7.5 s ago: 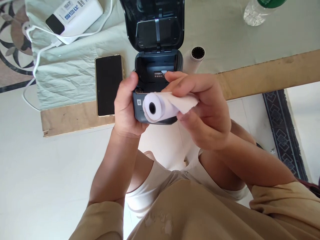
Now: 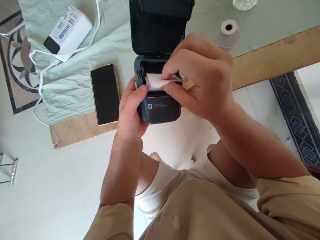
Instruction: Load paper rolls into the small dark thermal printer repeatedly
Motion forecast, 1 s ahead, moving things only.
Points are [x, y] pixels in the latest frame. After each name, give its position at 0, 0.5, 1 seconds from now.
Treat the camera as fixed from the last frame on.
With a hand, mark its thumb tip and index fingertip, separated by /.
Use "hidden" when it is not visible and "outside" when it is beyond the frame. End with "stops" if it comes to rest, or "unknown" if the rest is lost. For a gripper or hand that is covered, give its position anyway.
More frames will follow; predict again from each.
small dark thermal printer: [159, 85] [158, 84] [153, 88]
white paper roll with wide black core: [158, 81] [160, 87] [158, 111]
left hand: [138, 77]/[153, 86] [155, 95]/[153, 79] [145, 87]/[147, 74]
right hand: [165, 78]/[163, 85] [192, 41]/outside [166, 86]/[160, 55]

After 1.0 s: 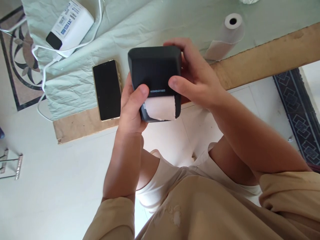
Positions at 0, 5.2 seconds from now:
small dark thermal printer: [155, 83] [162, 79]
white paper roll with narrow core: [230, 31] [165, 81]
white paper roll with wide black core: [160, 107] [192, 69]
left hand: [148, 81]/[149, 69] [163, 86]/[156, 75]
right hand: [168, 81]/[163, 50] [188, 21]/outside

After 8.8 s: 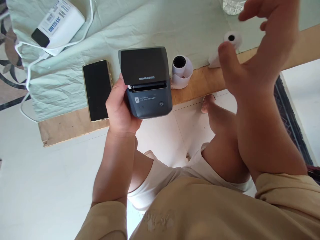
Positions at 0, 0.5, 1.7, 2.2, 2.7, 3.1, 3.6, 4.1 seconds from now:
white paper roll with wide black core: [181, 71] [181, 71] [164, 55] [146, 75] [146, 81] [151, 84] [150, 84] [157, 109]
left hand: [119, 67]/[134, 75] [112, 67]/[144, 72] [124, 65]/[142, 79] [117, 69]/[139, 82] [116, 67]/[139, 83] [150, 90]/[139, 75] [148, 101]/[136, 77] [136, 93]/[139, 71]
right hand: [215, 54]/[222, 24] [177, 66]/[167, 49] [163, 72]/[153, 34] [159, 75]/[153, 79] [152, 86]/[148, 90] [166, 56]/[160, 32] [196, 27]/[162, 24] [155, 94]/[149, 57]

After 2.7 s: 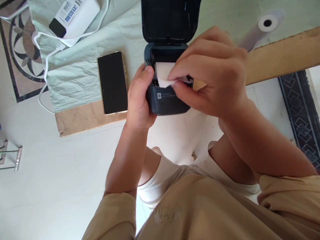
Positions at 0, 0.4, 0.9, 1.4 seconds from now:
small dark thermal printer: [168, 77] [170, 73] [168, 70] [172, 77]
white paper roll with wide black core: [166, 72] [173, 76] [170, 76] [178, 104]
left hand: [140, 54]/[160, 74] [172, 82]/[159, 66] [166, 94]/[154, 68] [158, 84]/[159, 62]
right hand: [175, 78]/[168, 82] [198, 41]/[192, 13] [238, 4]/[192, 4] [179, 86]/[174, 45]

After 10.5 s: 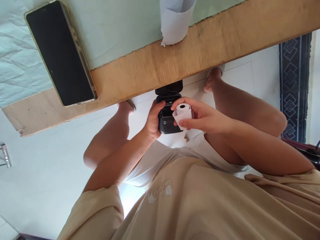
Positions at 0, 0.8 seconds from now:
small dark thermal printer: [170, 115] [177, 116]
white paper roll with narrow core: [183, 115] [179, 108]
right hand: [179, 125]/[171, 112] [182, 112]/[179, 112]

